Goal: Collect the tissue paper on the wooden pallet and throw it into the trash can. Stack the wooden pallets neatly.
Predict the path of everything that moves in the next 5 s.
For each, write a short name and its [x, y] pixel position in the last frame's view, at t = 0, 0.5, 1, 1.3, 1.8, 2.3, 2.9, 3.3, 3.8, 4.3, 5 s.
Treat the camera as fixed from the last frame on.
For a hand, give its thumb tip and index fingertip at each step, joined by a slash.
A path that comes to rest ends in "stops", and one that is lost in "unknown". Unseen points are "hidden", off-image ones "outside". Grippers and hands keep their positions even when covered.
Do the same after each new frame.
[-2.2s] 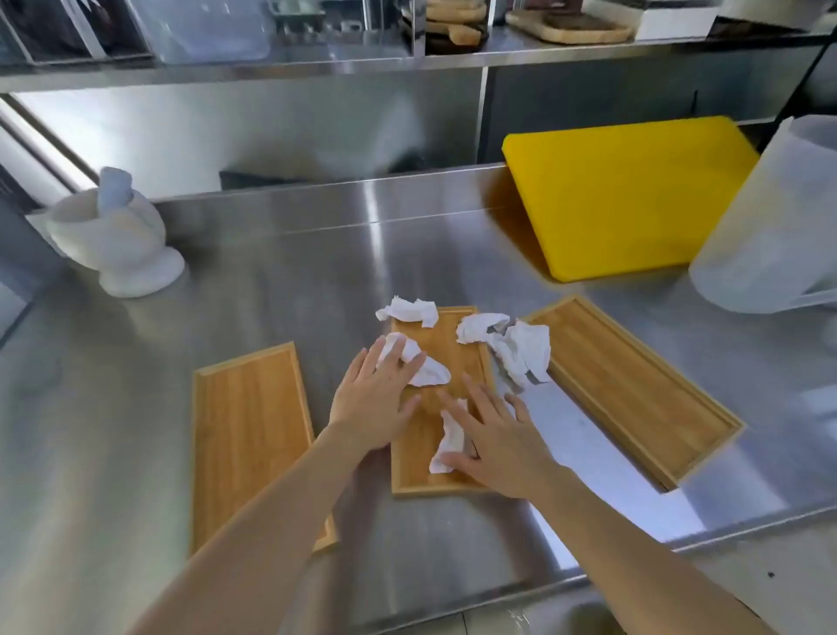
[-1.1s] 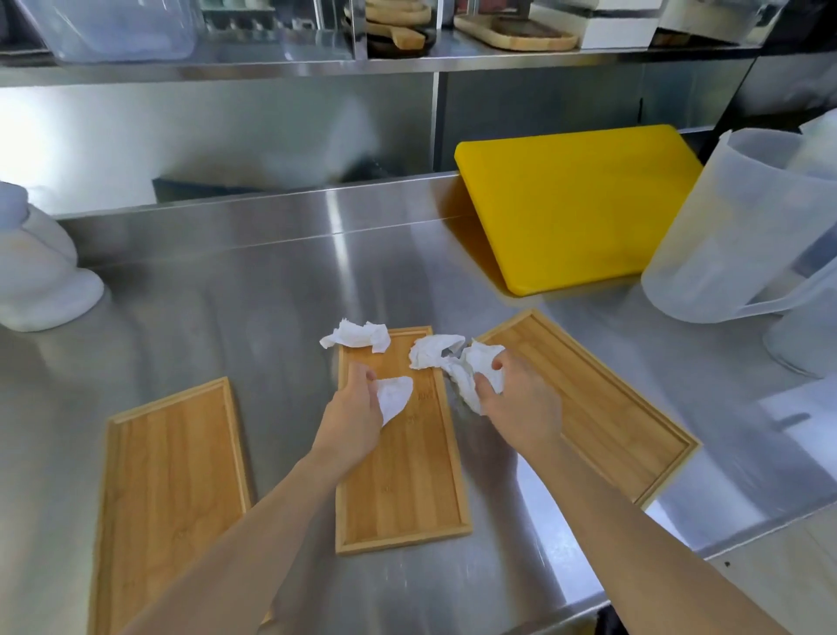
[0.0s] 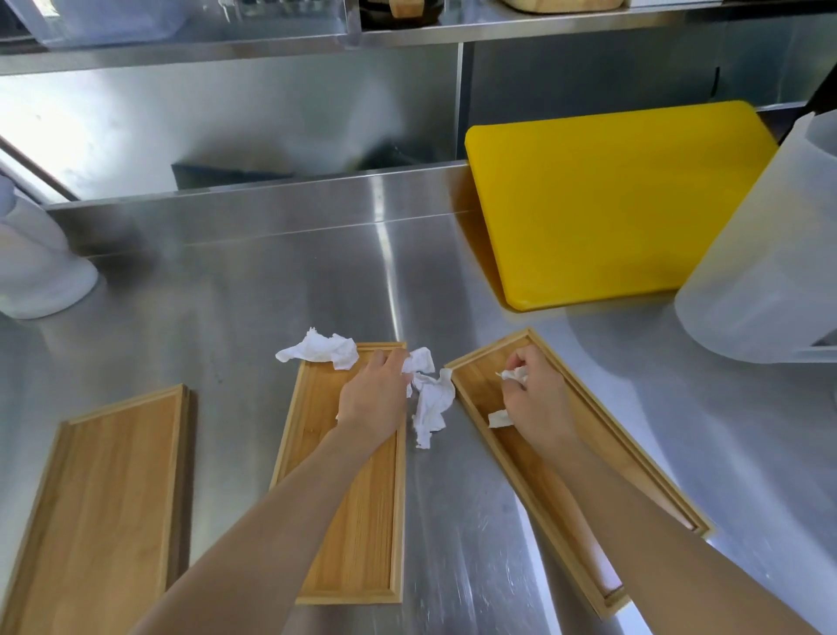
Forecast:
crumpled white tissue paper: [320, 350] [337, 350] [335, 361] [340, 370] [399, 393] [691, 594] outside outside outside outside outside
crumpled white tissue paper: [430, 397] [424, 410] [424, 376] [416, 387] [489, 456] outside outside outside outside outside outside
left hand: [400, 378]/[404, 353] [332, 355]/[328, 348] [330, 353]/[314, 331] [314, 375]/[322, 373] [370, 390]/[372, 398] [693, 613]/[678, 620] outside outside outside outside outside
right hand: [506, 375]/[504, 371] [411, 394]/[433, 402] [420, 348]/[430, 351] [412, 368]/[419, 373] [487, 440]/[496, 444] outside outside outside outside outside outside

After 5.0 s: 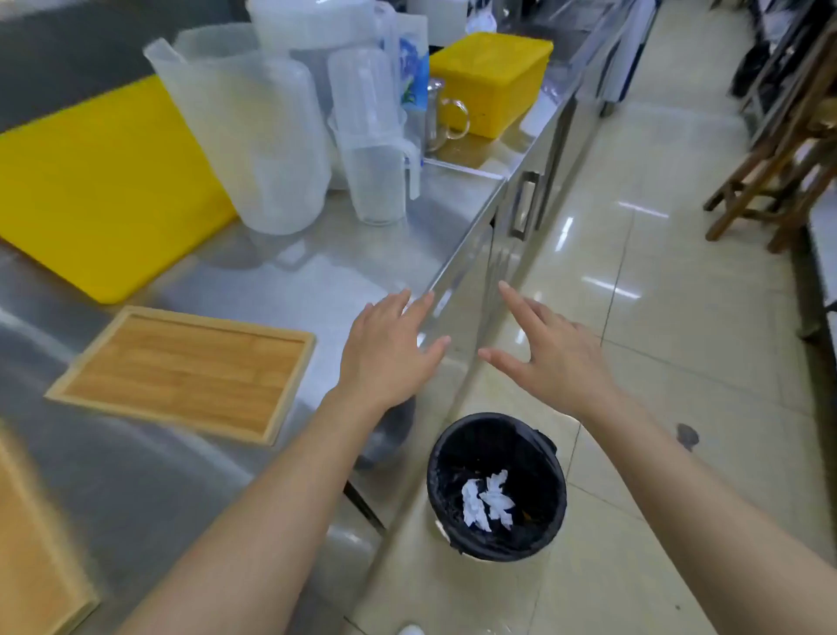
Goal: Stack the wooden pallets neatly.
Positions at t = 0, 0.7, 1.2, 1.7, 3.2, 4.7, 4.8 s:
rectangular bamboo tray: [186, 372] [186, 372] [186, 372] [202, 372] outside outside outside
left hand: [445, 331]/[429, 283] [94, 391]/[60, 358] [172, 423]/[94, 418] [187, 396]/[190, 399] outside outside outside
right hand: [481, 346]/[500, 275] [178, 328]/[181, 251] [234, 357]/[249, 306] [274, 347]/[277, 346] outside/[5, 548] outside/[64, 519] outside/[57, 523]

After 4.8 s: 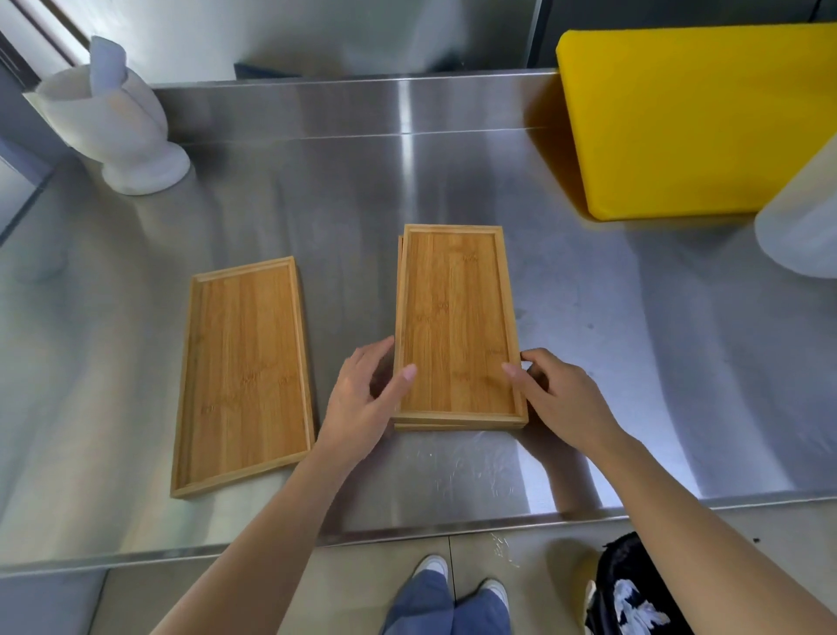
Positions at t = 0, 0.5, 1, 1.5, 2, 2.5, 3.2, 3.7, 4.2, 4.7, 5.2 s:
rectangular bamboo tray: [456, 322] [457, 321] [457, 322] [457, 326] [458, 422] stops
rectangular bamboo tray: [245, 373] [245, 373] [245, 373] [245, 373] [245, 373] [249, 367] [328, 294] [463, 306] [454, 315] stops
left hand: [421, 364]/[400, 334] [420, 424]/[390, 370] [408, 429]/[387, 384] [408, 424]/[395, 378] [253, 371]/[238, 354] [200, 412]/[179, 420] [263, 326]/[270, 364] [401, 323]/[395, 333] [402, 331]/[389, 351] [435, 443]/[399, 336] [436, 422]/[393, 334]
right hand: [501, 361]/[511, 357] [489, 424]/[507, 382] [502, 430]/[506, 390] [505, 423]/[514, 399] [455, 378]/[463, 386] [272, 399]/[310, 386] [391, 311]/[403, 362] [520, 330]/[529, 349] [506, 340]/[518, 361] [491, 403]/[503, 347] [485, 415]/[499, 346]

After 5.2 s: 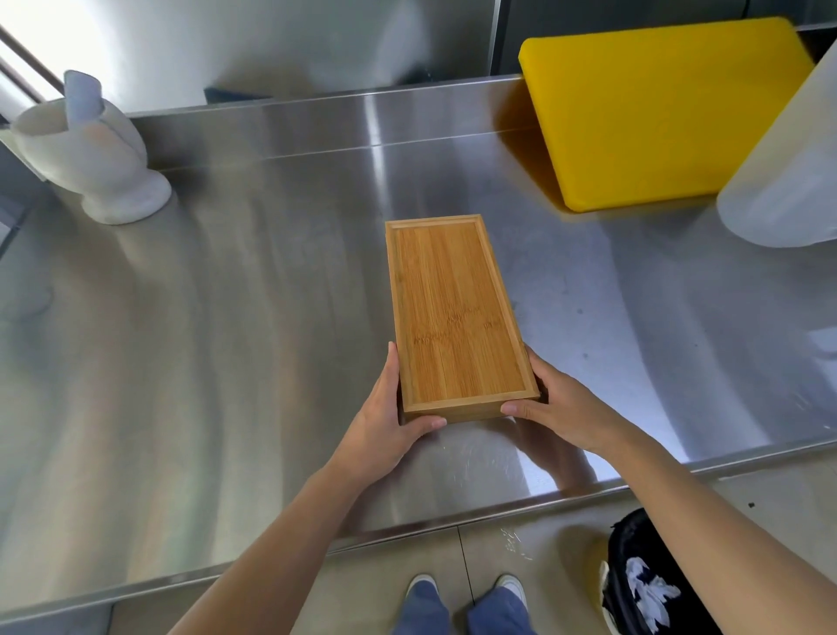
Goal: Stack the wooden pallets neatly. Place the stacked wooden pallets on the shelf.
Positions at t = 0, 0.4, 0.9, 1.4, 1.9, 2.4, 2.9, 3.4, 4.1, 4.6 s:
rectangular bamboo tray: [468, 412] [468, 412] [468, 411] [461, 408] [461, 412] [422, 330] [362, 30] outside outside outside
rectangular bamboo tray: [469, 419] [469, 419] [468, 419] [461, 417] [460, 423] [423, 340] [366, 54] outside outside outside
rectangular bamboo tray: [455, 310] [454, 309] [454, 309] [453, 306] [450, 309] [408, 224] outside outside outside outside
left hand: [446, 415]/[396, 335] [445, 413]/[400, 334] [417, 323]/[415, 352] [395, 334]/[398, 356] [401, 350]/[413, 361] [343, 243]/[345, 233] outside outside outside outside
right hand: [492, 402]/[498, 337] [493, 400]/[500, 335] [513, 326]/[483, 340] [517, 321]/[484, 334] [508, 321]/[491, 338] [478, 233]/[463, 248] outside outside outside outside

